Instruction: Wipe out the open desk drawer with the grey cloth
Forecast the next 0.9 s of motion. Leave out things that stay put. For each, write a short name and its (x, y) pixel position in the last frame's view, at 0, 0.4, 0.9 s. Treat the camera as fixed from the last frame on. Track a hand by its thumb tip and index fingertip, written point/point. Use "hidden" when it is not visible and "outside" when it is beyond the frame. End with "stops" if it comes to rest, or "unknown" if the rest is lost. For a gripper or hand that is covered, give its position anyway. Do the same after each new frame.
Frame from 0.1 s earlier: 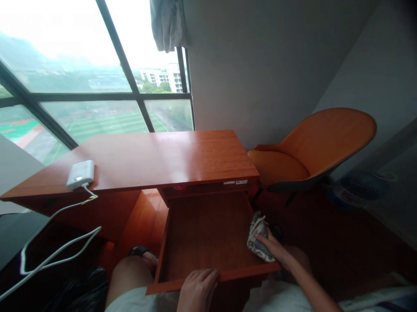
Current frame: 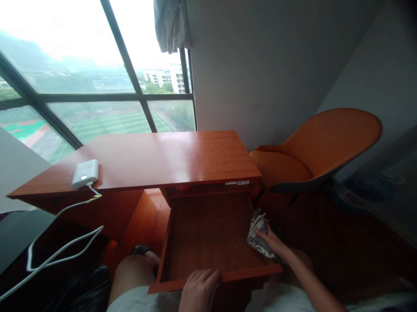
grey patterned cloth: (261, 235) (250, 210) (254, 219)
right hand: (257, 229)/(258, 220) (248, 206)/(247, 200) (252, 212)/(253, 206)

